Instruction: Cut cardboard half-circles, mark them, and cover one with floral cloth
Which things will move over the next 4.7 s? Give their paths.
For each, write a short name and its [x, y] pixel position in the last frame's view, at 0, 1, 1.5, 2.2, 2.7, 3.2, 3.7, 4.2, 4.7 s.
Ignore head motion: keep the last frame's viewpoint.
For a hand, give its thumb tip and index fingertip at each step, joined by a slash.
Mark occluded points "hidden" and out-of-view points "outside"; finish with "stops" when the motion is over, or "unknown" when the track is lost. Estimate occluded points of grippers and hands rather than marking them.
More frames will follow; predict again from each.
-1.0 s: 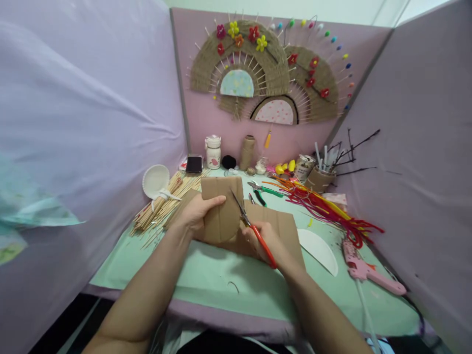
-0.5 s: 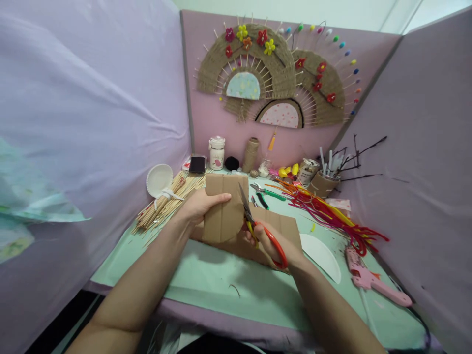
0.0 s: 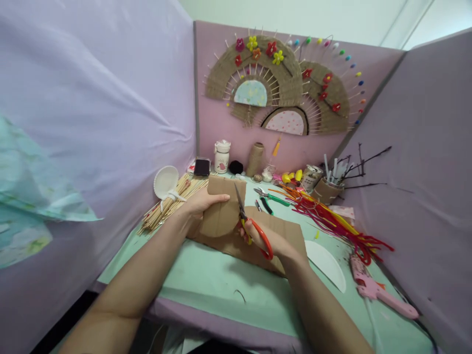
brown cardboard half-circle piece: [223, 206] [224, 211] [221, 211] [214, 209] [215, 211] [216, 208] [216, 213] stops
left hand: [231, 196]/[230, 190] [233, 200]/[231, 194] [229, 196]/[229, 190] [222, 194]/[223, 187] [224, 197]/[225, 190] [222, 192]/[223, 191] [225, 199]/[226, 198] [225, 201]/[225, 200] [223, 199]/[222, 201]
right hand: [243, 220]/[241, 236] [244, 225]/[250, 238] [243, 227]/[245, 239] [229, 229]/[232, 229] [231, 227]/[243, 238] [238, 218]/[246, 231] [239, 224]/[241, 236] stops

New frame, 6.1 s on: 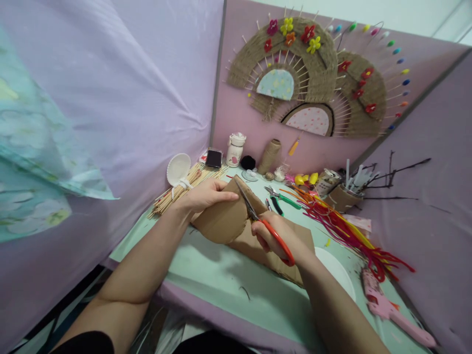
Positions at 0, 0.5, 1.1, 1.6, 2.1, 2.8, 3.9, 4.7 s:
red and yellow handled scissors: [260, 220] [261, 216] [258, 220] [254, 212] [255, 210] [255, 208] [275, 217] [299, 215]
brown cardboard half-circle piece: [226, 212] [229, 209] [224, 211] [223, 211] [223, 212] [220, 210] [234, 229] [267, 192]
left hand: [240, 197]/[237, 202] [239, 187]/[236, 195] [240, 192]/[232, 202] [238, 190]/[232, 200] [239, 191]/[233, 200] [233, 184]/[229, 193] [254, 210]/[248, 219] [261, 203]/[257, 198]
right hand: [252, 226]/[264, 241] [252, 219]/[261, 231] [254, 223]/[254, 236] [248, 223]/[254, 225] unknown

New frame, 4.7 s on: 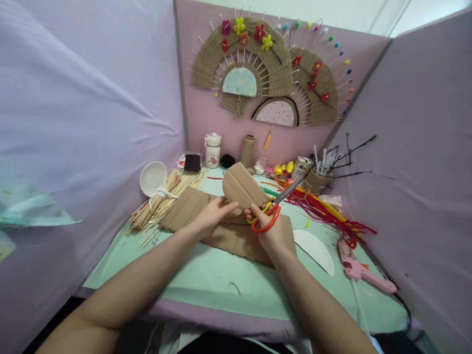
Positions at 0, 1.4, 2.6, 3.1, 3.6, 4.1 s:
red and yellow handled scissors: [274, 205] [242, 221] [244, 220] [244, 219] [242, 222] [244, 224]
brown cardboard half-circle piece: [243, 188] [210, 172] [217, 175] [215, 173] [217, 179] [221, 184]
left hand: [237, 200]/[236, 196] [223, 187]/[226, 187] [228, 192]/[230, 192] [227, 191]/[229, 189] [226, 190]/[223, 186] [230, 195]/[226, 195]
right hand: [251, 204]/[262, 205] [236, 223]/[233, 231] [236, 219]/[237, 231] [235, 221]/[240, 236] stops

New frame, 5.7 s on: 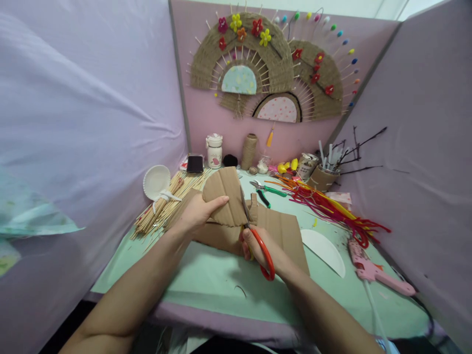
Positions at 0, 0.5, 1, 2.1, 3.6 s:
brown cardboard half-circle piece: [224, 197] [225, 196] [225, 196] [222, 209] [214, 223]
right hand: [241, 227]/[243, 247] [243, 224]/[243, 244] [243, 222]/[249, 247] [239, 229]/[247, 256] unknown

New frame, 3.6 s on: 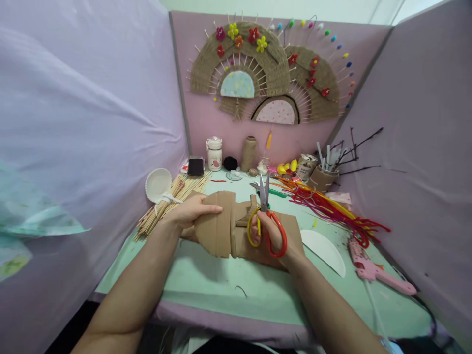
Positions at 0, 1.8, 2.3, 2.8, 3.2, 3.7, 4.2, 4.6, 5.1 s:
red and yellow handled scissors: hidden [256, 225] [246, 227] [247, 228] stops
brown cardboard half-circle piece: [215, 224] [218, 175] [221, 175] [228, 179] [229, 181] [230, 183] stops
left hand: [223, 210]/[224, 207] [214, 184]/[209, 190] [216, 185]/[212, 190] [221, 189]/[215, 192] [222, 190]/[216, 193] [223, 191]/[217, 194] stops

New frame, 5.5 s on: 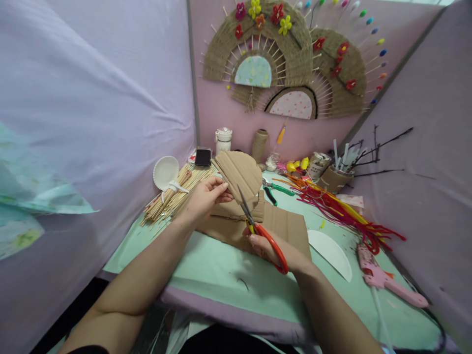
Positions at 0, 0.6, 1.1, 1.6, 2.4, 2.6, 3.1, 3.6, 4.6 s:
brown cardboard half-circle piece: [241, 177] [242, 177] [242, 178] [241, 176] [243, 174] [244, 177] [245, 181] [245, 178] [231, 179]
left hand: [232, 183]/[226, 187] [233, 184]/[228, 188] [233, 184]/[228, 188] [231, 183]/[227, 188] [238, 191]/[233, 199] [239, 194]/[233, 202] [245, 198]/[236, 208] stops
right hand: [247, 235]/[247, 242] [246, 228]/[256, 249] [245, 231]/[254, 250] [242, 231]/[254, 245] [242, 228]/[253, 244] [243, 228]/[253, 245] [244, 230]/[256, 246] [246, 230]/[257, 243] [247, 229]/[258, 242]

